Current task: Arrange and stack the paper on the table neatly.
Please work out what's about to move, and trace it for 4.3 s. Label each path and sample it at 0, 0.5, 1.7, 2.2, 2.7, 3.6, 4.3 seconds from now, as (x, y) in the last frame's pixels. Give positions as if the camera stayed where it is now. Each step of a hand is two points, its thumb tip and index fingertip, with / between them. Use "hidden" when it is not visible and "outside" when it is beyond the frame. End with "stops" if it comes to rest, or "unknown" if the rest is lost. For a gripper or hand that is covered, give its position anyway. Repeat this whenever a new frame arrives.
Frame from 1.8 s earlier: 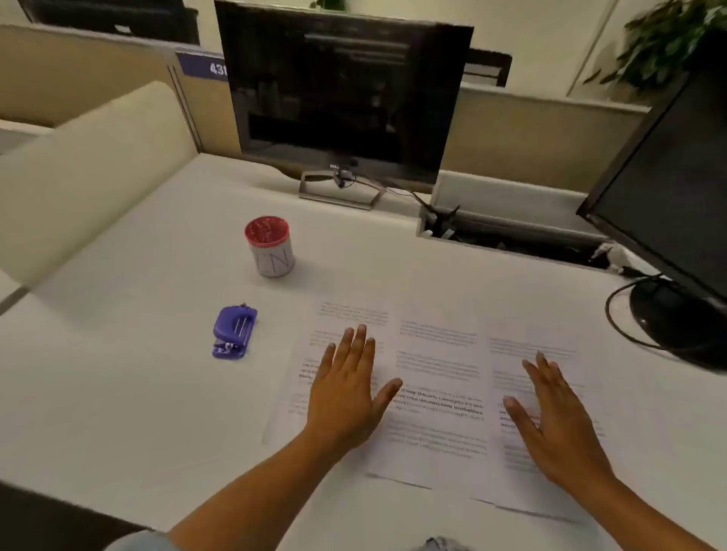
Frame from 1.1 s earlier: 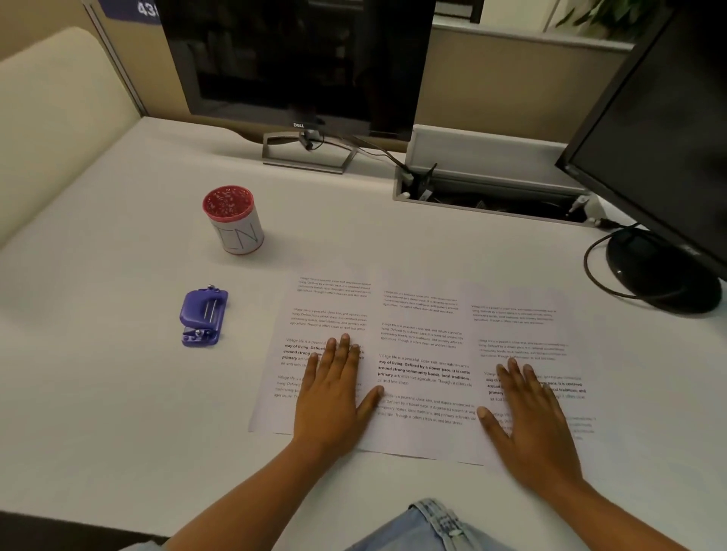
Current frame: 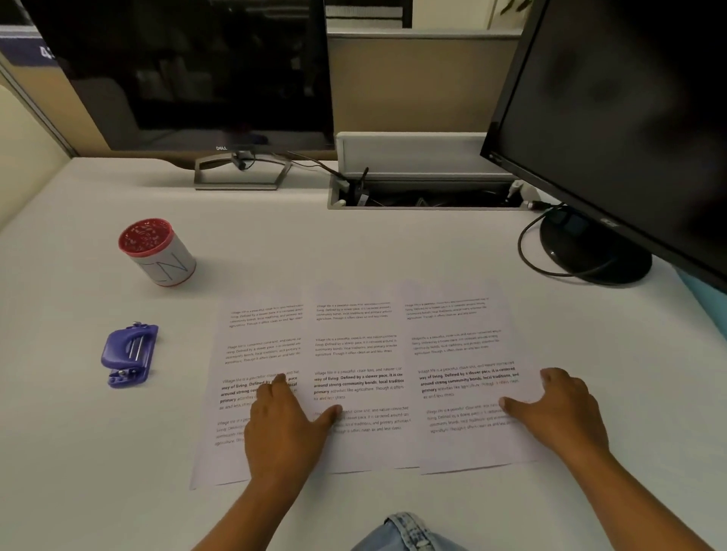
printed paper sheet: (468, 370) (495, 365) (530, 326) (522, 338) (507, 340) (382, 341) (426, 336)
printed paper sheet: (361, 373) (361, 373) (361, 373) (372, 373) (362, 367) (396, 355) (435, 347)
printed paper sheet: (259, 377) (259, 377) (259, 377) (259, 377) (259, 377) (259, 377) (279, 365)
left hand: (339, 402)/(277, 373) (343, 403)/(294, 377) (341, 331)/(308, 273) (343, 328)/(327, 291) (334, 318)/(309, 274) (308, 284)/(321, 275) (263, 359)/(206, 352)
right hand: (497, 402)/(544, 374) (531, 393)/(540, 390) (578, 381)/(572, 369) (569, 394)/(562, 383) (550, 393)/(546, 381) (439, 371)/(432, 351) (476, 361)/(471, 356)

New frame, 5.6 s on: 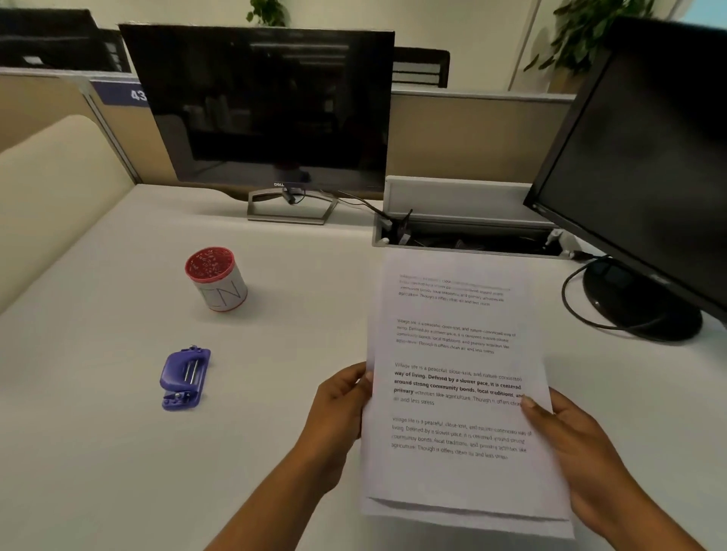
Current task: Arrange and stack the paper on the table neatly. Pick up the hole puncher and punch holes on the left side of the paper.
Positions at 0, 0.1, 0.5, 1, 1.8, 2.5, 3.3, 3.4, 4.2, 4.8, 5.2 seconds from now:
printed paper sheet: (460, 377) (458, 386) (457, 339) (447, 344) (441, 342) (403, 345) (432, 358) (427, 377) (439, 348) (427, 360) (427, 347)
left hand: (375, 367)/(394, 367) (368, 356)/(393, 356) (395, 347)/(394, 317) (401, 332)/(407, 318) (395, 340)/(401, 325) (379, 349)/(370, 331) (360, 359)/(360, 348) (360, 368)/(361, 362) (357, 355)/(359, 335) (357, 357)/(361, 347) (370, 366)/(364, 351)
right hand: (522, 401)/(505, 384) (522, 401)/(506, 384) (498, 367)/(496, 349) (489, 347)/(490, 321) (480, 358)/(477, 341) (478, 406)/(471, 385) (524, 366)/(511, 357) (506, 381)/(499, 371) (510, 370)/(511, 351) (493, 380)/(500, 358) (482, 392)/(470, 375)

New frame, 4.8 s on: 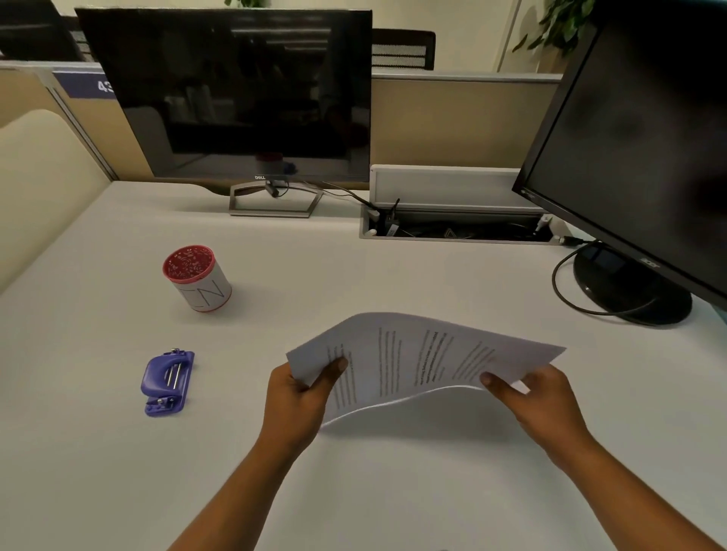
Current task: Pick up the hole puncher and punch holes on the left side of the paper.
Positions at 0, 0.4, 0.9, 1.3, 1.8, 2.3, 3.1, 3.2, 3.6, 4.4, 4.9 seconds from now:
printed paper sheet: (415, 357) (415, 343) (431, 333) (420, 336) (416, 338) (424, 337) (385, 306) (390, 306) (421, 315) (416, 349) (414, 354)
left hand: (342, 357)/(345, 346) (355, 366)/(349, 350) (362, 351)/(366, 326) (370, 335)/(371, 317) (372, 342)/(375, 323) (372, 345)/(375, 325) (357, 335)/(345, 309) (363, 336)/(346, 308) (323, 343)/(325, 315) (334, 352)/(338, 328) (338, 360)/(343, 338)
right hand: (483, 374)/(490, 351) (471, 387)/(460, 369) (496, 342)/(485, 323) (473, 345)/(470, 324) (455, 352)/(455, 334) (456, 354)/(457, 339) (474, 383)/(465, 358) (471, 386)/(465, 358) (520, 351)/(513, 335) (505, 354)/(505, 338) (485, 359)/(488, 344)

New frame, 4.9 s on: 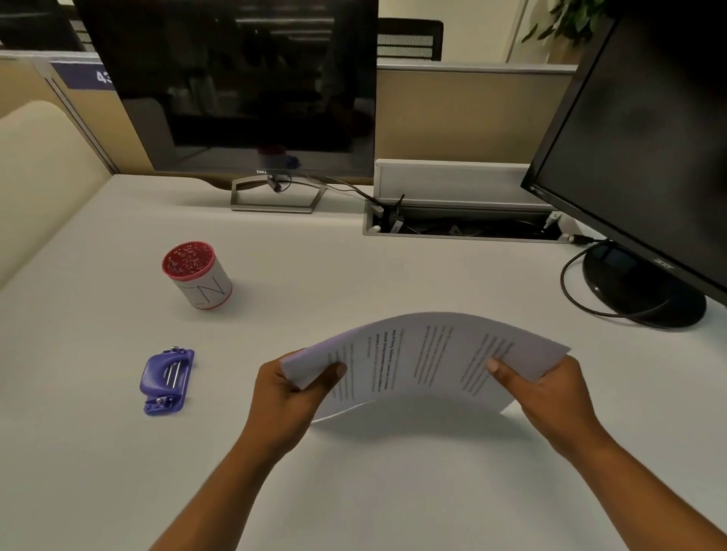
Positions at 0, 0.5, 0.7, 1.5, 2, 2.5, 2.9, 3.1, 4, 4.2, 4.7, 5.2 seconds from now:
printed paper sheet: (418, 358) (388, 350) (386, 364) (437, 388) (433, 394) (432, 400) (433, 398) (431, 398) (425, 401) stops
purple hole puncher: (167, 381) (167, 381) (167, 381) (147, 388) (175, 378) (300, 407) (331, 403) (334, 405) (337, 398) (340, 399) stops
left hand: (339, 363)/(344, 341) (337, 380)/(324, 363) (337, 394)/(325, 377) (146, 362)/(145, 362) (183, 362)/(174, 376) (302, 398)/(287, 412) (335, 400)/(322, 413) (339, 401)/(328, 412) (339, 394)/(340, 381) (344, 396)/(342, 379) (349, 394)/(342, 379) (350, 393)/(347, 378)
right hand: (491, 364)/(495, 349) (476, 380)/(468, 377) (478, 376)/(447, 380) (478, 393)/(472, 383) (479, 397)/(472, 386) (478, 400)/(472, 388) (481, 399)/(474, 387) (479, 398)/(472, 387) (475, 402)/(467, 389) stops

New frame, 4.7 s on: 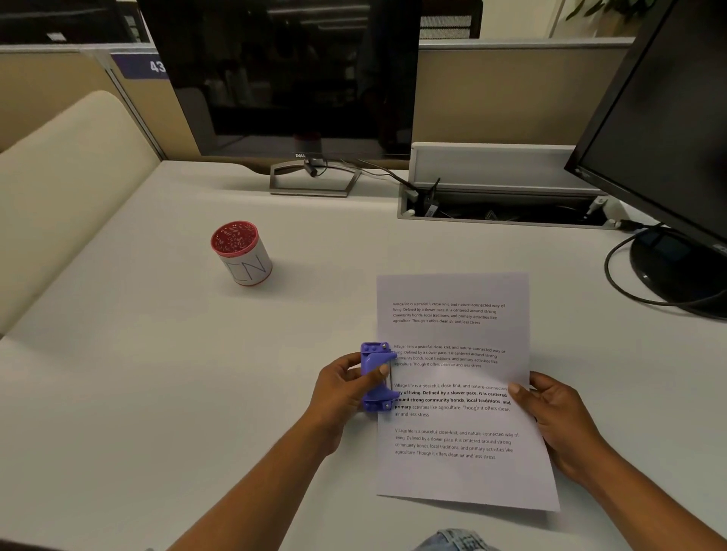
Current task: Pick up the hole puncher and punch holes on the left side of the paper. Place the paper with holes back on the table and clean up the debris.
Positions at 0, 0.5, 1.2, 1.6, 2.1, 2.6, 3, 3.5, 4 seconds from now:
printed paper sheet: (458, 384) (459, 382) (460, 380) (459, 381) (478, 375) (495, 372) (488, 372) (481, 376) (478, 376)
purple hole puncher: (378, 376) (380, 375) (380, 375) (379, 370) (372, 361) (284, 334) (230, 331) (220, 333) (222, 332)
left hand: (387, 367)/(378, 354) (387, 366)/(383, 353) (387, 366)/(384, 358) (386, 354)/(376, 363) (368, 347)/(372, 354) (270, 317)/(276, 330) (220, 313)/(223, 322) (206, 314)/(209, 327) (227, 302)/(222, 299)
right hand: (509, 387)/(500, 374) (511, 385)/(502, 372) (511, 383)/(504, 370) (513, 382)/(504, 370) (530, 378)/(521, 367) (543, 379)/(534, 366) (541, 382)/(532, 369) (533, 382)/(525, 370) (530, 381)/(522, 368)

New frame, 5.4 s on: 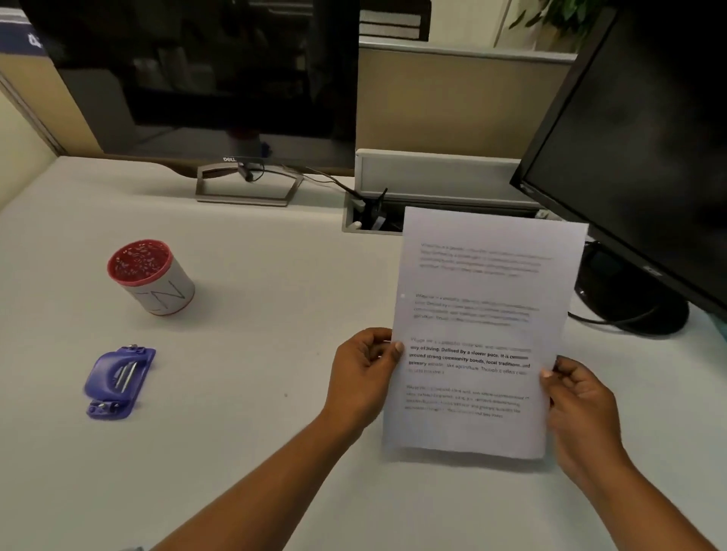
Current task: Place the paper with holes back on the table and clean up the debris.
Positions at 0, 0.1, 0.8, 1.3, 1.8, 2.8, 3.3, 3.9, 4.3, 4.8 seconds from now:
printed paper sheet: (479, 335) (479, 335) (498, 318) stops
left hand: (398, 340)/(402, 336) (407, 334)/(409, 334) (440, 302)/(434, 319) (465, 341)/(447, 296) (306, 376)/(286, 340) (282, 389)/(289, 385) (279, 384)/(284, 386) (267, 387)/(279, 390) (265, 378)/(275, 384) (267, 379)/(266, 385)
right hand: (542, 372)/(536, 360) (543, 362)/(534, 351) (559, 321)/(555, 315) (535, 340)/(560, 314) (427, 415)/(429, 378) (372, 439)/(376, 404) stops

